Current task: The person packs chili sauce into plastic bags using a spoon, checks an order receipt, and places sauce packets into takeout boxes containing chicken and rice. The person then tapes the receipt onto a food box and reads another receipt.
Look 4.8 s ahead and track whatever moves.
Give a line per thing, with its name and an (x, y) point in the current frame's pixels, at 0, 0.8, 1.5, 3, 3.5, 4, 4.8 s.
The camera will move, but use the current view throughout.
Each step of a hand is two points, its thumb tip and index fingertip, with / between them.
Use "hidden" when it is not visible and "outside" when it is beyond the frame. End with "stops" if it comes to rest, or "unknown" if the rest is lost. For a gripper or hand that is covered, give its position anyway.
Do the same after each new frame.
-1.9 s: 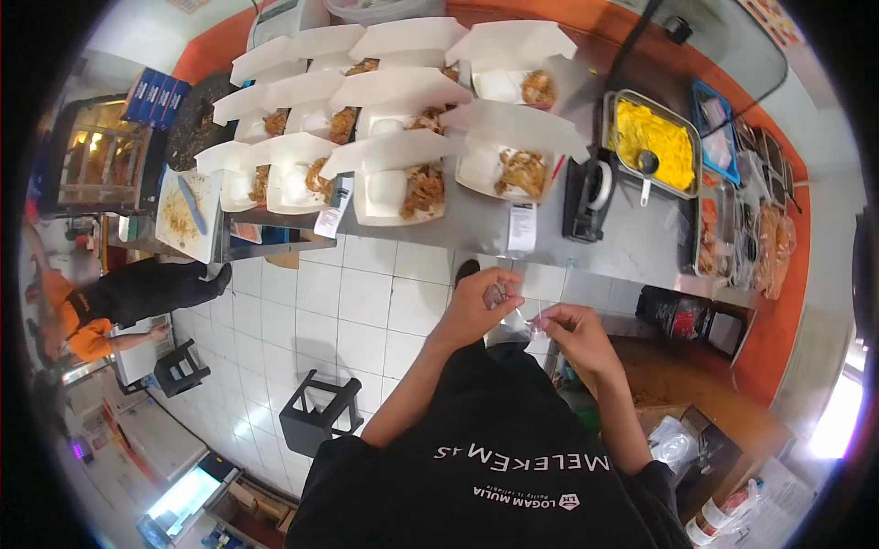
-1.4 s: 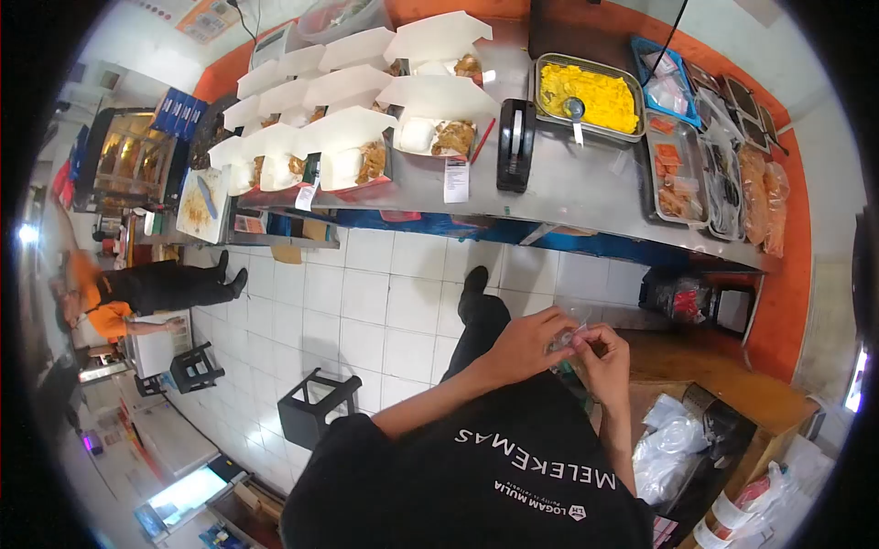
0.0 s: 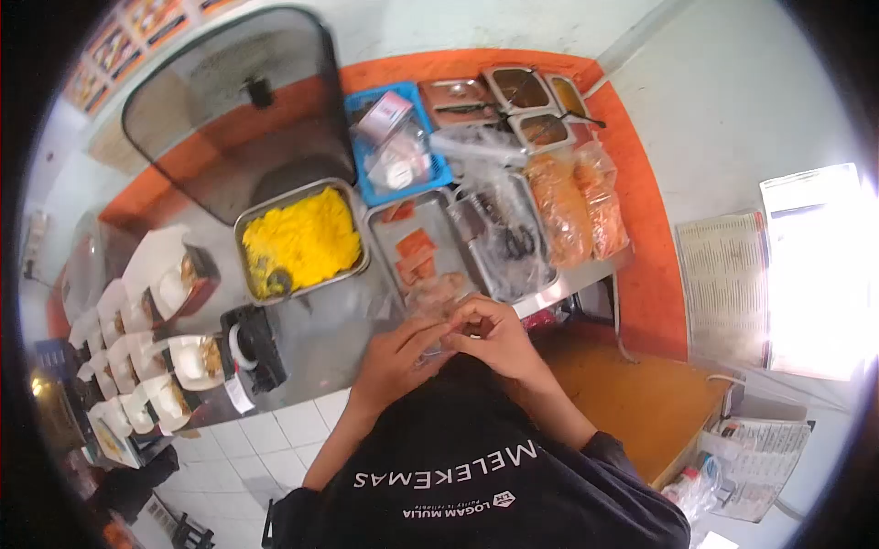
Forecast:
small clear plastic sauce bag: (442, 343) (504, 299) (523, 259) (544, 237) (550, 227) (556, 192) (559, 103)
black long-handled spoon: (566, 118) (561, 118) (589, 123) (582, 128) (580, 134) (579, 135) (605, 96)
left hand: (447, 352)/(446, 323) (514, 298)/(495, 281) (535, 267)/(515, 245) (557, 250)/(534, 225) (559, 240)/(541, 210) (563, 206)/(550, 175) (564, 114)/(558, 83)
right hand: (458, 325)/(459, 316) (555, 108)/(554, 109) (575, 134)/(578, 127) (573, 131)/(574, 132) (574, 137)/(576, 139) (576, 138)/(577, 141) (618, 96)/(617, 97)

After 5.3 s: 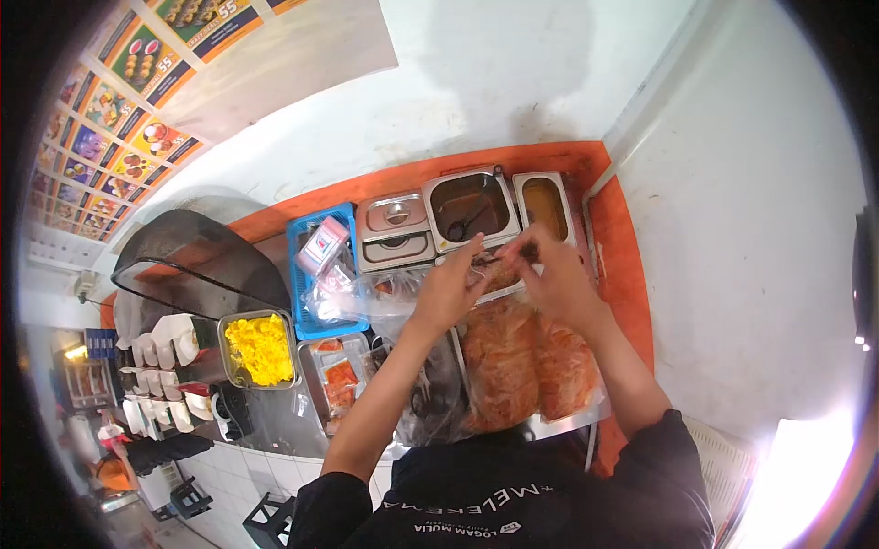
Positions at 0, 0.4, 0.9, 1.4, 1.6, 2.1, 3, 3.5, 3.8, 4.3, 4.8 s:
small clear plastic sauce bag: (481, 272) (489, 267) (455, 255) (455, 385) (432, 416) (320, 435) hidden hidden hidden hidden hidden
small clear plastic sauce bag: hidden hidden hidden hidden hidden (273, 445) (294, 472) (305, 477) (346, 459) (428, 393) (393, 367)
black long-handled spoon: (505, 257) (512, 274) (541, 256) (539, 257) (539, 258) (537, 259) (537, 259) (537, 259) (537, 259) (537, 259) (521, 265)
left hand: (486, 279)/(478, 234) (495, 279)/(481, 233) (481, 274)/(466, 228) (464, 397)/(434, 335) (417, 427)/(373, 369) (283, 444)/(263, 418) (288, 483)/(276, 471) (301, 474)/(300, 471) (342, 455)/(337, 455) (430, 403)/(426, 380) (411, 382)/(385, 343)
right hand: (518, 252)/(522, 246) (541, 301)/(532, 285) (544, 275)/(551, 268) (487, 388)/(481, 359) (461, 423)/(461, 405) (328, 441)/(332, 436) (305, 467)/(309, 463) (311, 476)/(319, 474) (353, 464)/(365, 462) (445, 384)/(450, 378) (526, 258)/(527, 255)

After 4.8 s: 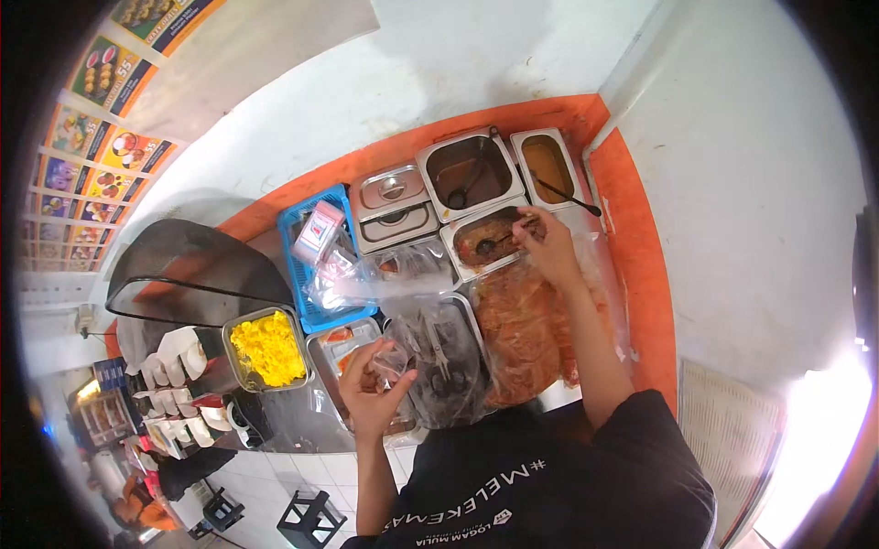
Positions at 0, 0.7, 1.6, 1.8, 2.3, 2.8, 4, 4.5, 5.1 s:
small clear plastic sauce bag: (391, 362) (385, 374) (386, 374) (387, 365) (399, 327) (399, 291) (475, 249) (477, 245) (463, 300)
black long-handled spoon: (514, 232) (497, 248) (511, 247) (515, 251) (507, 257) (514, 249) (512, 248) (547, 236) hidden
left hand: (413, 375)/(379, 339) (405, 388)/(368, 353) (415, 391)/(383, 357) (418, 383)/(386, 350) (425, 345)/(406, 307) (426, 309)/(411, 268) (488, 258)/(476, 198) (490, 249)/(462, 192) (419, 366)/(338, 286)
right hand: (518, 225)/(519, 221) (513, 238)/(515, 238) (532, 233)/(529, 236) (538, 240)/(534, 243) (533, 252)/(523, 254) (552, 245)/(544, 244) (535, 253)/(529, 247) (578, 240)/(582, 234) (450, 337)/(433, 304)

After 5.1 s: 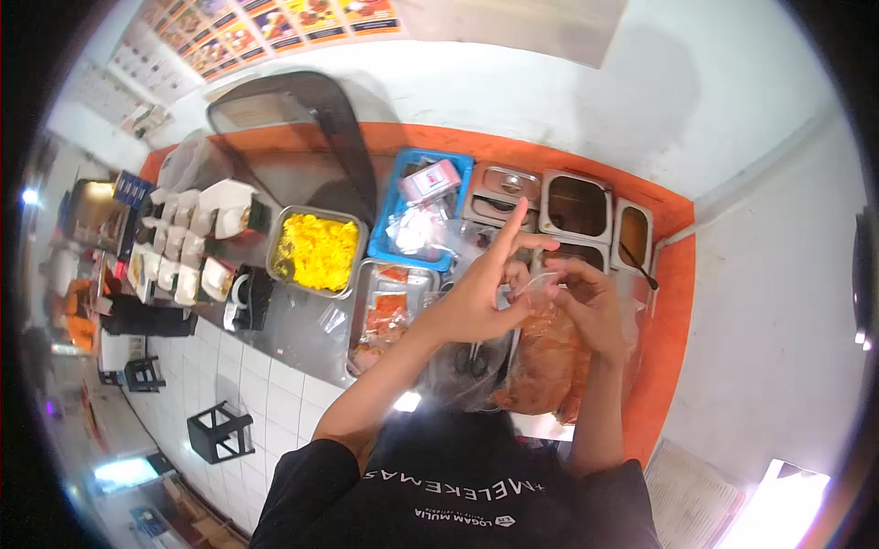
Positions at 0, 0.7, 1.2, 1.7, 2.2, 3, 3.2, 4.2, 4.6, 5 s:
small clear plastic sauce bag: (538, 291) (405, 311) (240, 228) (243, 206) stops
left hand: (533, 295)/(520, 200) (296, 338)/(289, 305) (205, 237)/(207, 235) (307, 351)/(315, 329) (358, 353)/(363, 337) (363, 342)/(379, 324) (359, 341)/(373, 324) (364, 345)/(370, 333) (355, 348)/(355, 330) (349, 341)/(348, 324)
right hand: (549, 294)/(550, 264) (329, 336)/(333, 334) (327, 341)/(334, 337) (393, 337)/(397, 324) (392, 340)/(394, 327) (392, 375)/(396, 364) (388, 372)/(398, 361) (395, 353)/(402, 355) (397, 345)/(402, 341) (392, 349)/(391, 335)

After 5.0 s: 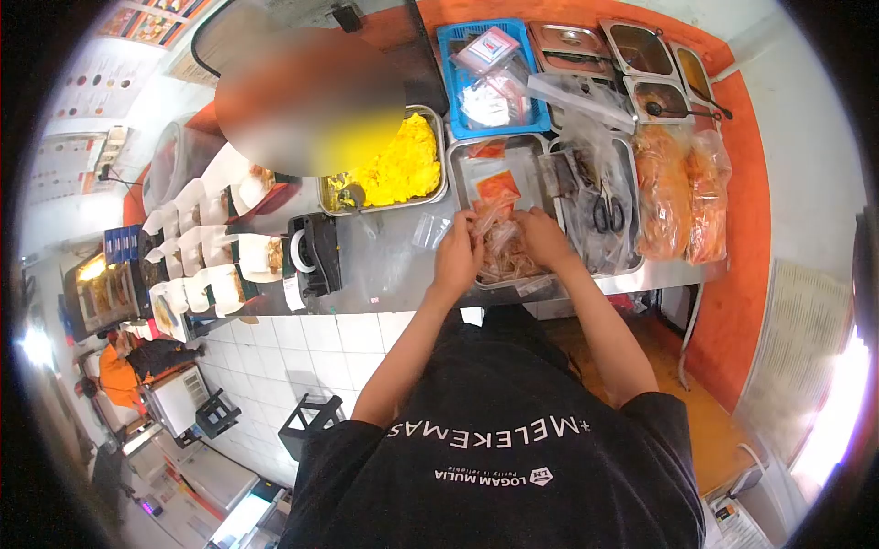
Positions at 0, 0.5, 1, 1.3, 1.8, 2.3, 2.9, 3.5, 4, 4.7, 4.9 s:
chili sauce packet: (483, 224) (478, 215) (309, 233) (210, 291) (234, 293) stops
chili sauce packet: hidden (526, 228) (535, 225) (415, 214) (227, 242) (224, 249) stops
chili sauce packet: hidden hidden (548, 227) (440, 212) (239, 234) (225, 212) (220, 203) stops
chili sauce packet: hidden hidden hidden hidden hidden hidden hidden hidden (508, 245) (380, 224) (247, 241)
chili sauce packet: hidden hidden hidden hidden hidden hidden hidden (536, 227) (554, 240) (547, 232) (478, 202)
left hand: (477, 238)/(471, 217) (457, 228)/(450, 208) (267, 258)/(251, 247) (195, 309)/(189, 302) (211, 314)/(200, 307) (232, 342)/(221, 333) (312, 365)/(312, 355) (362, 320)/(365, 300) (485, 273)/(492, 265) (314, 247)/(309, 227) (198, 265)/(189, 252)
right hand: (522, 232)/(514, 217) (512, 231)/(507, 219) (515, 224)/(520, 221) (339, 227)/(348, 227) (184, 261)/(186, 254) (169, 238)/(170, 231) (305, 216)/(322, 194) (509, 235)/(514, 228) (544, 288)/(537, 273) (499, 245)/(498, 236) (375, 221)/(378, 215)

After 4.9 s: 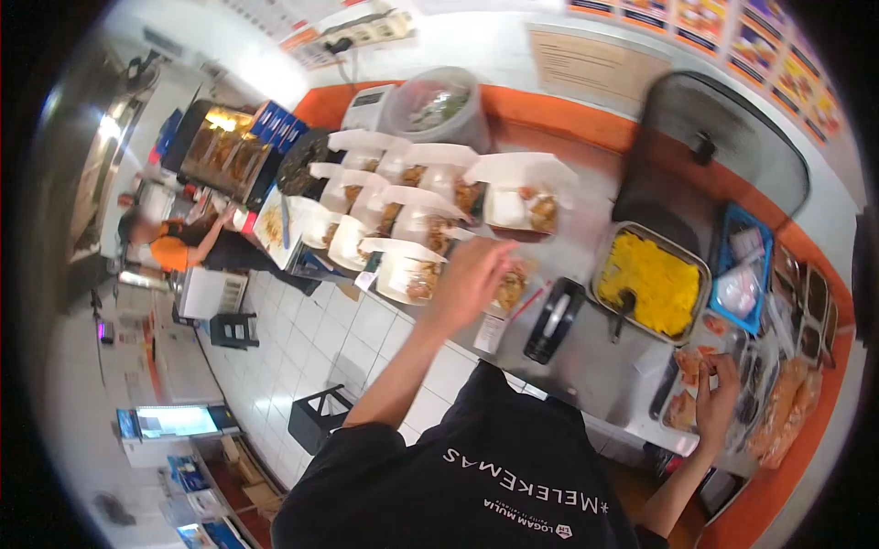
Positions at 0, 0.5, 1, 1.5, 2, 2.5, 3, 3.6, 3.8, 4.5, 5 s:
chili sauce packet: (511, 264) (368, 206) (387, 213) stops
chili sauce packet: (691, 362) (465, 193) (392, 171) (362, 245) hidden hidden hidden hidden (361, 245) stops
chili sauce packet: hidden hidden hidden hidden (682, 403) (682, 403) (689, 402) (719, 380) (641, 303) (291, 231) (308, 237)
chili sauce packet: hidden hidden hidden hidden (694, 399) (696, 399) (702, 399) (722, 374) (646, 294) (295, 222) (292, 187)
left hand: (508, 267)/(512, 246) (332, 198)/(334, 186) (306, 235)/(300, 221) (329, 295)/(328, 283) (469, 343)/(479, 326) (655, 432)/(665, 420) (665, 422)/(677, 411) (500, 398)/(503, 387) (423, 386)/(418, 386) (287, 242)/(283, 236) (304, 241)/(303, 235)
right hand: (705, 366)/(707, 362) (409, 162)/(413, 158) (325, 162)/(327, 159) (332, 226)/(331, 216) (679, 427)/(687, 415) (677, 422)/(682, 412) (695, 411)/(693, 401) (723, 378)/(730, 355) (659, 301)/(658, 271) (291, 215)/(287, 207) (283, 182)/(280, 178)

